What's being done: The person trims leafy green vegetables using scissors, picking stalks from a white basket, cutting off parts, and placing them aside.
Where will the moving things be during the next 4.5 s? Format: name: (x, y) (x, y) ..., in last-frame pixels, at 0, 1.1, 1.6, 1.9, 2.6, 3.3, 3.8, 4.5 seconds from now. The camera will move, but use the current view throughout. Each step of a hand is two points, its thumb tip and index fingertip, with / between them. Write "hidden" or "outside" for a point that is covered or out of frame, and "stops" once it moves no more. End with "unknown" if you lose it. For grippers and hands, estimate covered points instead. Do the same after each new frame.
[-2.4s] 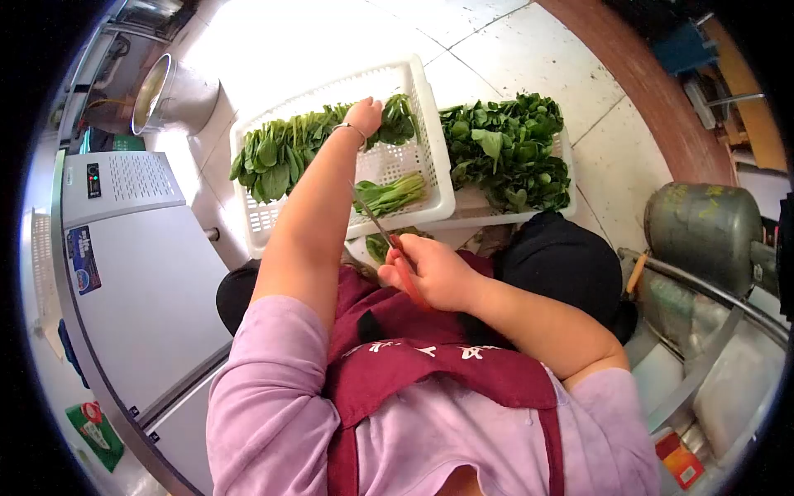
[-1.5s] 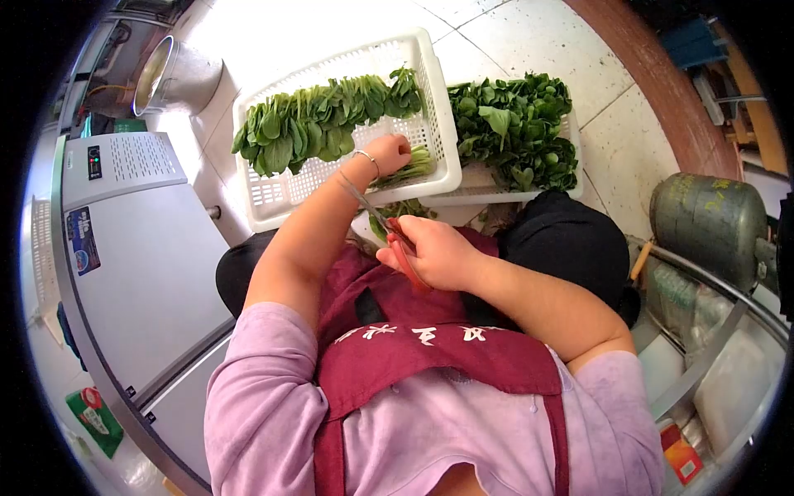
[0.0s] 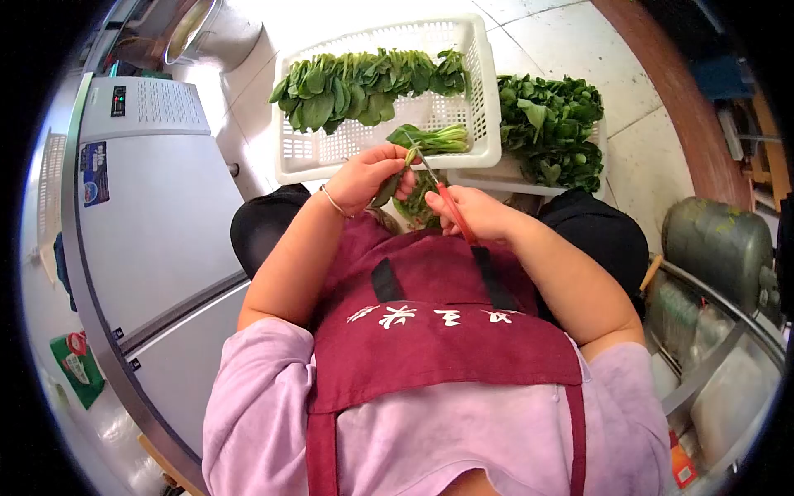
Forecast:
red-handled scissors: (443, 192) (430, 225) (444, 209) (443, 207) (437, 211) (436, 216) (438, 216) (453, 159)
small bok choy stalk: (395, 179) (390, 200) (411, 134) (422, 103) (443, 49) hidden hidden hidden
large bok choy with long pale stems: (434, 138) (434, 138) (434, 138) (434, 138) (434, 138) (446, 135) (413, 104) (388, 167)
left hand: (403, 161)/(418, 163) (400, 202)/(394, 207) (390, 209)/(383, 211) (363, 153)/(360, 160) (431, 57)/(430, 58) (451, 138)/(444, 128) (404, 83)/(415, 88) (366, 130)/(394, 128)
right hand: (424, 194)/(437, 219) (416, 233)/(446, 254) (436, 230)/(467, 222) (439, 229)/(464, 209) (441, 231)/(458, 218) (438, 239)/(459, 226) (439, 240)/(458, 226) (435, 179)/(438, 182)

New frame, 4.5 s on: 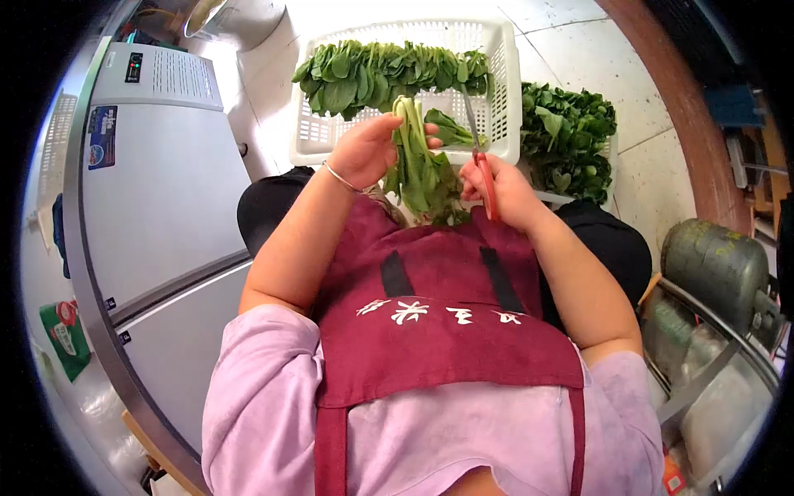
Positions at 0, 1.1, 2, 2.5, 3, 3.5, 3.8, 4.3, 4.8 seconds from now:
red-handled scissors: (479, 155) (489, 157) (506, 161) (500, 144) (450, 206) (451, 210) (448, 209) (449, 210) (471, 172)
large bok choy with long pale stems: (416, 155) (446, 166) (433, 163) (368, 141) (396, 157) (415, 177) (413, 179) (395, 172) (414, 74)
left hand: (396, 116)/(423, 118) (428, 135)/(442, 130) (434, 133)/(442, 132) (380, 154)/(379, 136) (404, 167)/(392, 156) (418, 187)/(407, 178) (415, 187)/(403, 184) (403, 177)/(399, 180) (432, 49)/(430, 54)
right hand: (460, 172)/(461, 176) (469, 177)/(473, 180) (493, 158)/(485, 156) (482, 156)/(497, 165) (433, 215)/(449, 237) (433, 219)/(463, 242) (433, 214)/(452, 240) (433, 220)/(460, 244) (457, 191)/(465, 193)

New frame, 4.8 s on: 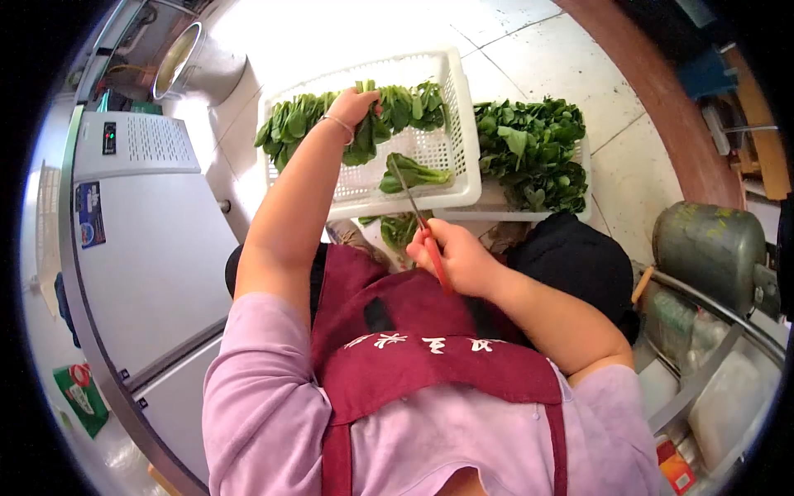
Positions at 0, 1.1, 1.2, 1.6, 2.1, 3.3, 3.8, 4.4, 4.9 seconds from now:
red-handled scissors: (423, 228) (426, 228) (425, 228) (428, 226) (444, 206) (438, 207) (419, 224) (433, 214) (412, 272)
large bok choy with long pale stems: (365, 124) (434, 111) stops
leafy bok choy head: (413, 176) (430, 176) (431, 173) (386, 162) (367, 245) (381, 261) (390, 262) (354, 265) (347, 240)
left hand: (378, 95)/(378, 100) (431, 182)/(434, 166) (428, 181)/(430, 166) (385, 147)/(401, 143) (363, 208)/(404, 206) (393, 238)/(418, 230) (405, 252)/(411, 230) (367, 254)/(386, 251) (361, 230)/(368, 226)
right hand: (411, 251)/(421, 249) (414, 249)/(427, 243) (414, 249)/(428, 242) (417, 248)/(429, 243) (422, 222)/(427, 223) (437, 233)/(444, 230) (408, 259)/(417, 240) (425, 237)/(430, 238) (399, 295)/(430, 294)

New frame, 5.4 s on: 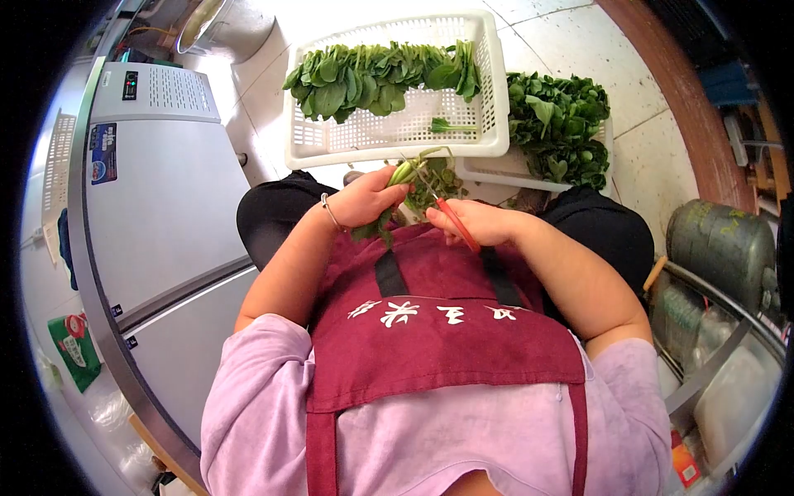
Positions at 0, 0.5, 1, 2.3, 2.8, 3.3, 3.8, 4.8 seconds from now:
red-handled scissors: (439, 202) (437, 212) (440, 205) (464, 149) (464, 154) (459, 157) (465, 157) (564, 81)
leafy bok choy head: (388, 193) (383, 210) (354, 182) (454, 55) (454, 55) (454, 55) (454, 55) hidden
small loose green leaf: (449, 126) (449, 126) (449, 126) (449, 126) (449, 126) (464, 127) (440, 68) hidden
left hand: (405, 190)/(411, 190) (401, 202)/(404, 206) (373, 169)/(378, 173) (443, 97)/(443, 93) (458, 116)/(455, 115) (458, 127)/(456, 118) (446, 64)/(438, 63) (466, 120)/(469, 120)
right hand: (423, 213)/(449, 235) (423, 217)/(452, 244) (425, 224)/(461, 231) (450, 170)/(465, 170) (450, 173)/(466, 173) (448, 184)/(457, 178) (454, 177)/(465, 176) (554, 97)/(565, 100)

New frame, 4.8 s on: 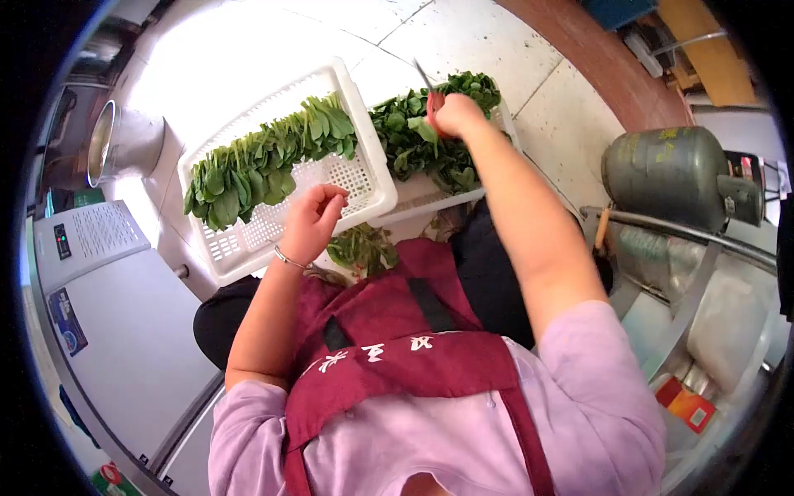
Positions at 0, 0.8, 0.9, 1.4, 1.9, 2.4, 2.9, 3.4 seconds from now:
red-handled scissors: (433, 97) (379, 112) (344, 171) (372, 160) (366, 163) (549, 75) (536, 145) (497, 143)
dark green leaf with thin stem: (431, 129) (362, 149) (331, 218) (229, 182) (224, 148) hidden hidden hidden
left hand: (339, 200)/(343, 196) (304, 197)/(297, 178) (299, 203)/(292, 187) (240, 188)/(241, 191) (224, 152)/(227, 165) (286, 161)/(283, 155) (347, 218)/(349, 215) (381, 208)/(384, 206)
right hand: (428, 119)/(441, 115) (368, 140)/(377, 140) (337, 200)/(344, 196) (359, 172)/(357, 186) (348, 180)/(352, 191) (519, 72)/(494, 86) (523, 150)/(537, 154) (494, 161)/(507, 148)

